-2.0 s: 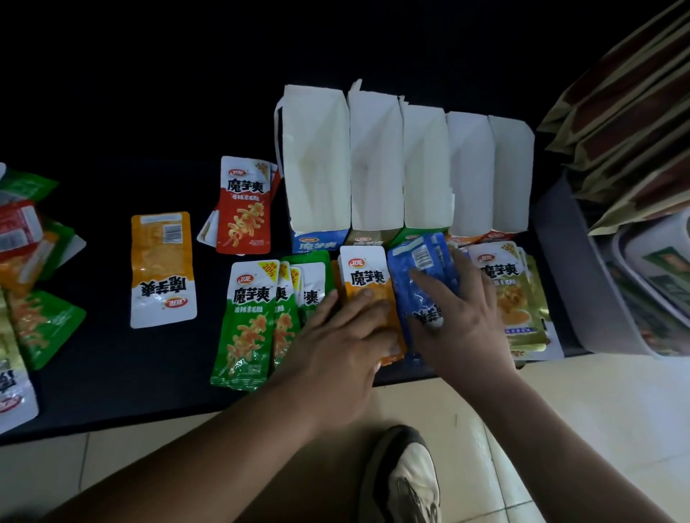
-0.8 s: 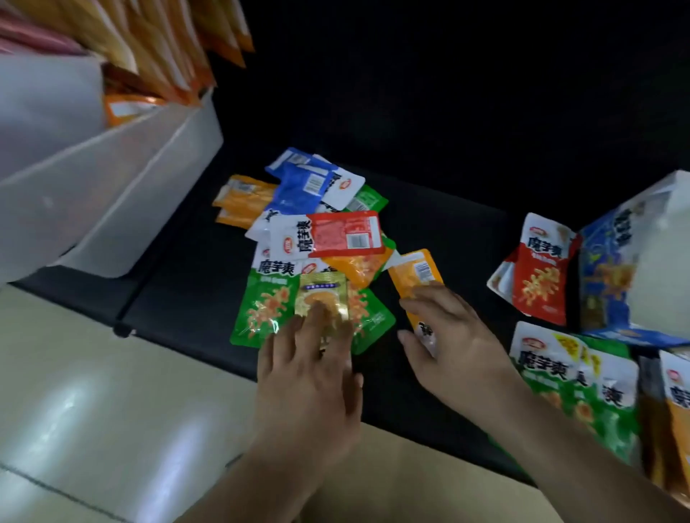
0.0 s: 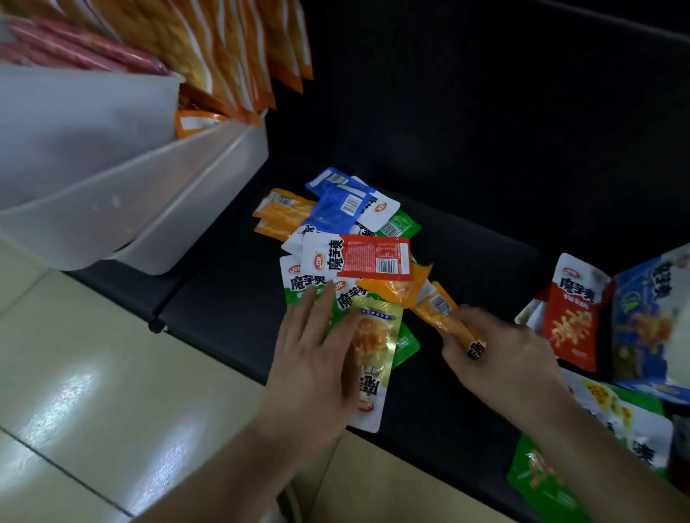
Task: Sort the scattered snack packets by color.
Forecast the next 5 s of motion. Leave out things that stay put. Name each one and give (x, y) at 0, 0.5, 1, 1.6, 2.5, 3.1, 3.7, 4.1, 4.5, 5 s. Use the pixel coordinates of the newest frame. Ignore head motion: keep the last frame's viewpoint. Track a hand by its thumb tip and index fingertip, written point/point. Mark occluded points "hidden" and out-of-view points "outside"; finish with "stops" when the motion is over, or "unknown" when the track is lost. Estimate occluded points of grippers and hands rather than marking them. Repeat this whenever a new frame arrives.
orange snack packet: (447, 318) (441, 319) (494, 306) (450, 330) (448, 335) (544, 463) outside outside outside outside
orange snack packet: (395, 287) (415, 271) (449, 323) (470, 353) (465, 341) (578, 483) outside outside outside outside
gold snack packet: (372, 361) (372, 361) (372, 361) (372, 361) (336, 329) (525, 461) outside outside outside outside
left hand: (362, 360)/(358, 313) (404, 293)/(407, 271) (417, 291)/(415, 294) (388, 374)/(352, 312) (335, 333)/(326, 326) (518, 447)/(507, 459) (682, 522)/outside outside/(677, 511) outside outside
right hand: (447, 339)/(447, 322) (441, 352)/(450, 319) (525, 317)/(519, 327) (459, 339)/(471, 334) (453, 327)/(479, 337) (584, 509)/(583, 479) outside outside outside outside

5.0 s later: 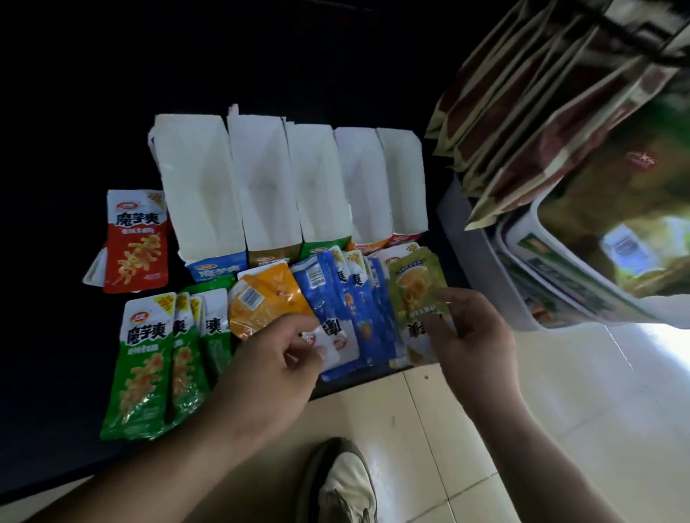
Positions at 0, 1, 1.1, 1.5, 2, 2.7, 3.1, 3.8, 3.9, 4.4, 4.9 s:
red snack packet: outside outside outside outside outside outside outside outside outside (96, 269) (87, 263)
left hand: (323, 344)/(327, 328) (223, 355)/(227, 337) (167, 366)/(166, 346) outside outside outside outside outside outside outside outside
right hand: (432, 316)/(436, 295) (274, 315)/(280, 302) (202, 338)/(199, 324) outside outside outside outside outside outside (42, 244)/(55, 202) outside

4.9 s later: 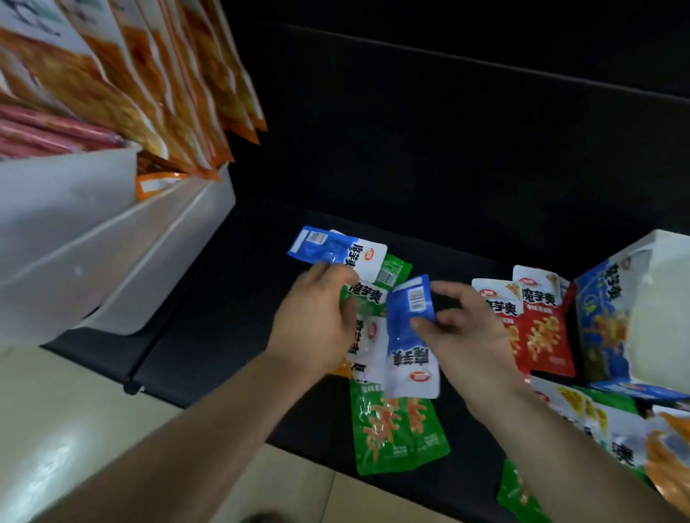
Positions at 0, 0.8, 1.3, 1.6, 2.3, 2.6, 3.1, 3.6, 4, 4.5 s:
blue snack packet: (411, 336) (433, 349) (433, 356) (435, 358) (608, 493) outside outside outside outside hidden
blue snack packet: (337, 252) (397, 354) (446, 366) (443, 369) (606, 508) outside outside outside outside outside
pair of orange snack packets: (312, 339) (312, 339) (341, 348) (331, 329) (561, 465) outside outside outside outside outside
left hand: (355, 302)/(357, 276) (366, 347)/(379, 358) (334, 384)/(343, 316) (313, 338)/(328, 318) (506, 455)/(521, 434) outside/(584, 498) outside outside outside (593, 521)/(598, 492)
right hand: (413, 320)/(425, 285) (420, 336)/(444, 311) (446, 352)/(462, 293) (442, 351)/(436, 330) (576, 473)/(590, 438) outside/(653, 512) outside outside outside (670, 494)/(658, 473)

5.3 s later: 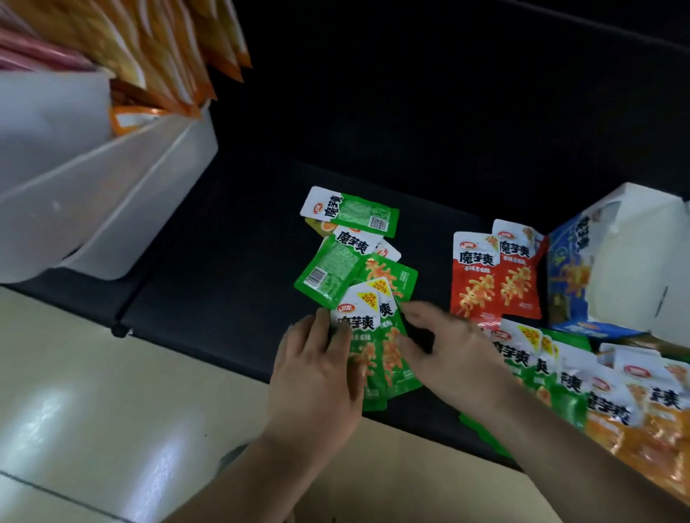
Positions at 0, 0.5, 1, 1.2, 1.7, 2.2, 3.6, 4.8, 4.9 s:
green snack packet: (360, 345) (416, 356) (478, 379) (465, 387) (468, 398) stops
green snack packet: (395, 343) (409, 344) (488, 368) (474, 370) (514, 375) stops
green snack packet: (336, 265) (338, 261) (392, 338) (390, 335) (371, 353) (381, 355) (469, 352) stops
green snack packet: (386, 276) (386, 276) (415, 387) (419, 375) (411, 360) (414, 373) (436, 376) stops
green snack packet: (350, 211) (350, 211) (350, 211) (350, 211) (339, 220) (343, 299) (321, 305) stops
gold snack packet: (329, 230) (329, 230) (329, 230) (329, 230) (361, 255) (375, 300) (421, 305) outside outside
left hand: (359, 363)/(340, 324) (372, 320)/(388, 293) (396, 376)/(395, 333) (403, 378)/(384, 342) (353, 269)/(357, 223) (339, 338)/(334, 286) (426, 339)/(398, 313) outside outside
right hand: (394, 336)/(398, 298) (415, 329)/(420, 295) (479, 369)/(478, 336) (464, 372)/(466, 337) (384, 353)/(386, 304) (387, 357)/(400, 308) (549, 393)/(537, 390) outside outside

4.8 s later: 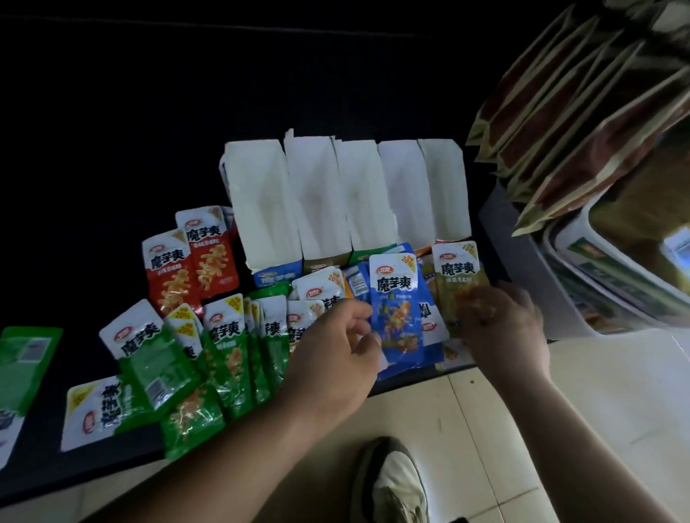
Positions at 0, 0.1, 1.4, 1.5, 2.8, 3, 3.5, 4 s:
green snack packet: (151, 358) (151, 358) (147, 348) (151, 348) (180, 352) (166, 341) (199, 318) (231, 280)
green snack packet: (16, 388) (16, 388) (121, 421) (134, 419) (148, 373) (183, 357) (214, 343) (235, 320)
left hand: (373, 329)/(373, 306) (352, 334)/(356, 313) (72, 436)/(89, 459) (89, 443)/(100, 463) (126, 392)/(127, 376) (158, 374)/(151, 346) (191, 354)/(181, 338) (228, 330)/(222, 302)
right hand: (461, 327)/(473, 297) (439, 306)/(448, 280) (163, 411)/(178, 378) (168, 408)/(181, 375) (190, 411)/(180, 356) (201, 402)/(187, 348) (224, 393)/(212, 336) (252, 334)/(244, 285)

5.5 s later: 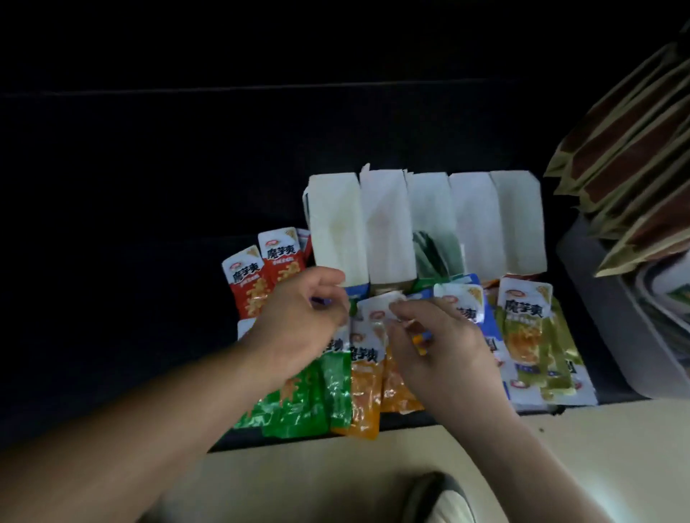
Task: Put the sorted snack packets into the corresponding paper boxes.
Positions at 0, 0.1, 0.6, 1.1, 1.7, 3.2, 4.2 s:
pair of orange snack packets: (377, 361) (377, 361) (377, 361) (362, 363) (367, 360) (366, 344) (387, 351)
stack of green snack packets: (302, 388) (302, 388) (279, 368) (256, 374) (240, 380) (232, 382) (232, 382)
left hand: (343, 301)/(347, 274) (284, 315)/(291, 295) (294, 425)/(285, 364) (308, 437)/(318, 376) (305, 436)/(290, 374) (367, 419)/(385, 407) (333, 443)/(343, 393)
right hand: (396, 323)/(391, 312) (356, 353)/(350, 346) (316, 413)/(317, 386) (341, 392)/(334, 366) (361, 405)/(363, 377) (380, 366)/(370, 336) (370, 384)/(367, 364)

